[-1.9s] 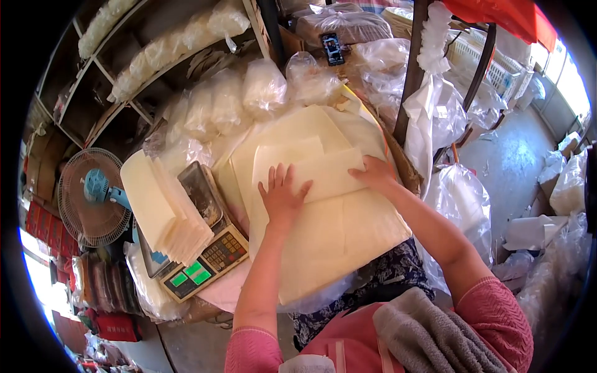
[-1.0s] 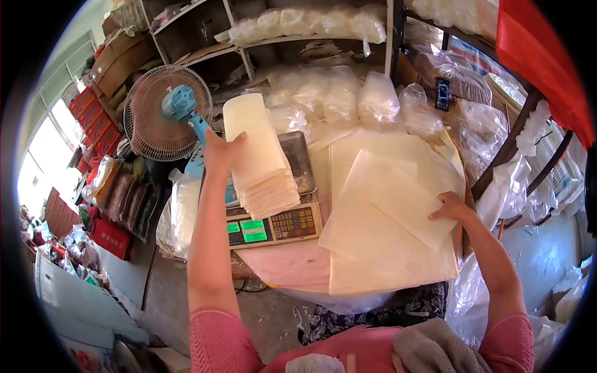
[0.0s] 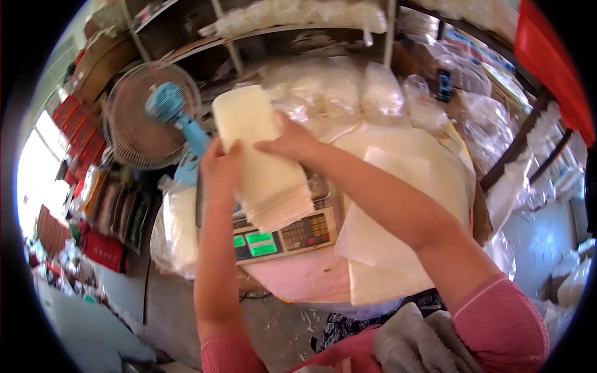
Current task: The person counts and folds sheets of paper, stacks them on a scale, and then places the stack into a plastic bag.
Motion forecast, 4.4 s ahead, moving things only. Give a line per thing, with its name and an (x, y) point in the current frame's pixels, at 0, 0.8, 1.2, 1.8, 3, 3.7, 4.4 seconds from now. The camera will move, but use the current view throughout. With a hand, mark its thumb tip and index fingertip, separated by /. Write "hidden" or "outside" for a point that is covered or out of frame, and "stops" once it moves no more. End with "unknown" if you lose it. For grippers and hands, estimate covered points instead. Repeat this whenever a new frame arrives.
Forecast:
stack of folded cream paper sheets: (264, 163) (290, 151) (401, 176) (411, 181) (427, 185) (429, 186) (432, 194)
left hand: (233, 145)/(227, 142) (250, 150)/(268, 153) (368, 170)/(378, 176) (404, 169)/(403, 172) (414, 196)/(412, 183) (442, 180)/(430, 163) (447, 189)/(438, 160)
right hand: (258, 147)/(277, 118) (313, 140)/(308, 130) (426, 190)/(419, 173) (440, 165)/(423, 162) (442, 204)/(436, 180) (416, 224)/(418, 199) (545, 316)/(542, 311)

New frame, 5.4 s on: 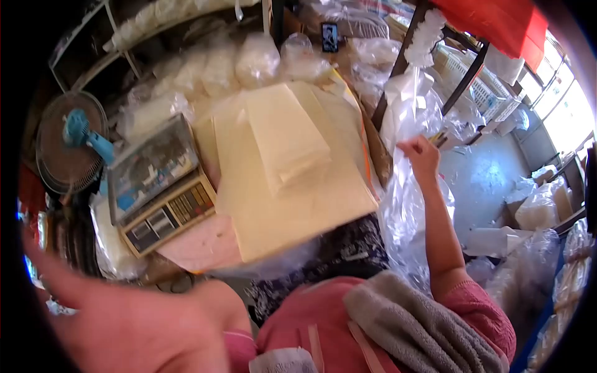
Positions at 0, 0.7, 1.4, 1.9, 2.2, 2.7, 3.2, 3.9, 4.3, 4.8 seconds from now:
stack of folded cream paper sheets: (286, 135) (286, 135) (286, 135) (286, 135) (286, 135) (286, 135) (286, 135) (286, 135) (286, 135) (303, 136)
clear plastic bag: (407, 191) (330, 217) (319, 235) (326, 216) (336, 214) (302, 228) (316, 185) (292, 173) (300, 170) (323, 165)
right hand: (400, 146)/(405, 148) (385, 185)/(381, 170) (332, 246)/(339, 239) (392, 177)/(375, 170) (398, 175)/(390, 168) (343, 254)/(345, 244) (378, 143)/(368, 145) (319, 176)/(322, 177) (332, 161)/(326, 167) (340, 160)/(326, 153)

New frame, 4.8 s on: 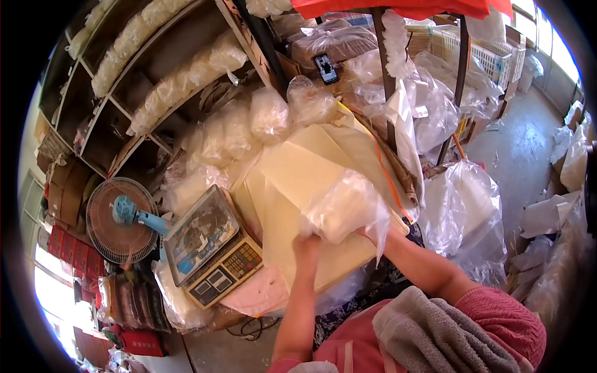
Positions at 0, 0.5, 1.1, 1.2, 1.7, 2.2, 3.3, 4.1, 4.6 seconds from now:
stack of folded cream paper sheets: (317, 189) (320, 175) (291, 160) (290, 161) (295, 170) (297, 169) (301, 211) (276, 190) (281, 201)
clear plastic bag: (345, 207) (331, 178) (281, 167) (281, 167) (291, 175) (294, 174) (300, 221) (286, 190) (285, 198)
left hand: (311, 234)/(305, 222) (295, 182)/(291, 172) (278, 194)/(279, 188) (279, 195)/(278, 188) (284, 201)/(284, 198) (287, 200)/(282, 195) (295, 187)/(293, 180) (331, 237)/(339, 227) (300, 271)/(298, 261)
right hand: (357, 200)/(345, 196) (341, 177)/(329, 177) (329, 178)/(328, 176) (331, 178)/(331, 170) (342, 194)/(344, 185) (338, 186)/(340, 191) (328, 169)/(328, 168) (316, 234)/(313, 228) (351, 261)/(349, 256)

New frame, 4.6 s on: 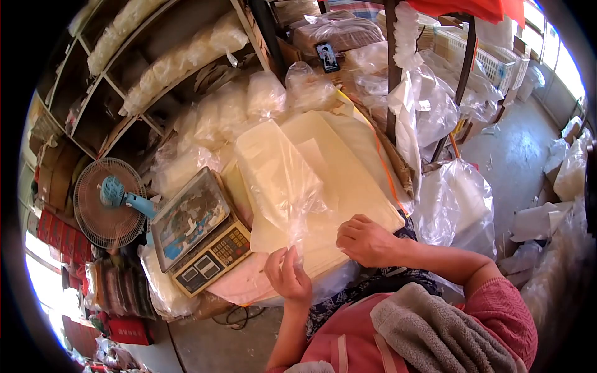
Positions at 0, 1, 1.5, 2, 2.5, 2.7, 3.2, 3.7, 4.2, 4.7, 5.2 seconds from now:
clear plastic bag: (282, 182) (290, 185) (291, 191) (287, 189) (290, 192) (289, 191) (282, 198) (287, 191) stops
clear plastic bag: hidden hidden hidden hidden hidden hidden hidden hidden (434, 215) (355, 234) (338, 251)
left hand: (294, 260)/(293, 249) (317, 256)/(318, 248) (314, 261)/(321, 263) (265, 251)/(264, 247) (313, 254)/(311, 245) (309, 250)/(308, 246) (313, 247)/(310, 246) (297, 253)/(280, 242) (325, 252)/(316, 236) (332, 228)/(330, 212) (316, 248)/(308, 223)
right hand: (347, 251)/(346, 246) (319, 240)/(321, 232) (325, 274)/(331, 262) (341, 224)/(345, 224) (319, 255)/(314, 247) (317, 251)/(319, 241) (321, 256)/(320, 245) (423, 157)/(428, 145) (415, 157)/(417, 156) (373, 279)/(353, 257) unknown

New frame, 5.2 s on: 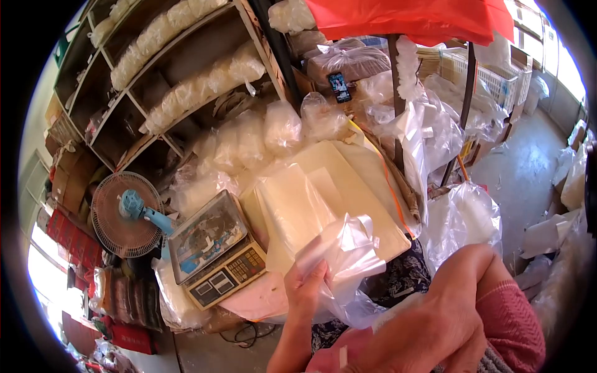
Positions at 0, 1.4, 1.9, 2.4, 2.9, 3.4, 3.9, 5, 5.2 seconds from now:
stack of folded cream paper sheets: (296, 211) (296, 211) (296, 211) (296, 211) (296, 211) (296, 211) (296, 211) (311, 198) (343, 232)
clear plastic bag: (296, 211) (296, 211) (296, 211) (296, 211) (296, 211) (296, 211) hidden (307, 196) (343, 232)
clear plastic bag: (345, 266) (341, 290) (348, 284) (351, 270) (329, 275) (328, 257) (335, 214) (324, 201) (351, 230)
left hand: (325, 262)/(319, 242) (356, 282)/(349, 285) (320, 279)/(325, 283) (303, 275)/(294, 263) (324, 287)/(315, 265) (286, 258)/(289, 257) (295, 249)/(306, 245) (278, 201)/(284, 196) (298, 213)/(304, 211)
right hand: outside (352, 289)/(359, 282) (375, 261)/(382, 259) (404, 208)/(398, 202) (368, 299)/(372, 288) (348, 217)/(348, 217) (352, 187)/(339, 187) (347, 209)/(346, 208) (349, 218)/(347, 218)

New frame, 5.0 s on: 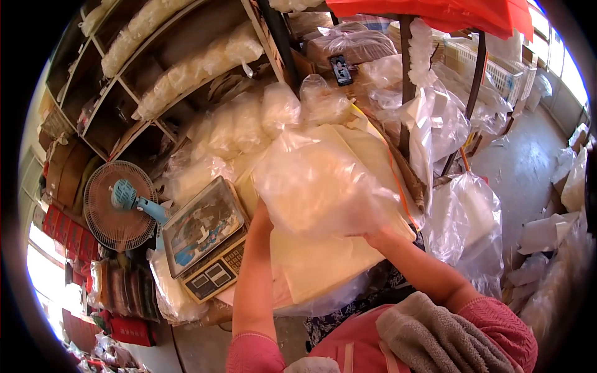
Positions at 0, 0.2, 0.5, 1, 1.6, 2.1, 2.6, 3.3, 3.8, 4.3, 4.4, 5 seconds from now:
stack of folded cream paper sheets: (312, 186) (346, 223) (323, 228) (306, 178) (307, 196) stops
clear plastic bag: (308, 184) (346, 223) (326, 227) hidden hidden hidden hidden hidden hidden hidden hidden hidden
clear plastic bag: (326, 189) (355, 221) (324, 218) (305, 172) (310, 198) (308, 201) (294, 202) (310, 193) (311, 197) (305, 192) (305, 194) (311, 202)
left hand: (278, 189)/(283, 183) (299, 202)/(305, 201) (265, 152)/(269, 142) (315, 217)/(323, 211) (319, 262)/(307, 247) (346, 274)/(350, 264) (289, 266)/(285, 265) (335, 268)/(337, 262) (326, 265)/(330, 264) (284, 253)/(284, 250) (291, 256)/(290, 253) (329, 247)/(324, 246)
right hand: (352, 199)/(350, 197) (353, 209)/(351, 207) (352, 172)/(352, 167) (330, 224)/(327, 219) (356, 263)/(354, 257) (362, 273)/(360, 269) (361, 270)/(359, 266) (335, 258)/(334, 251) (337, 267)/(344, 258) (351, 227)/(352, 223) (345, 243)/(342, 234) (338, 250)/(340, 239)

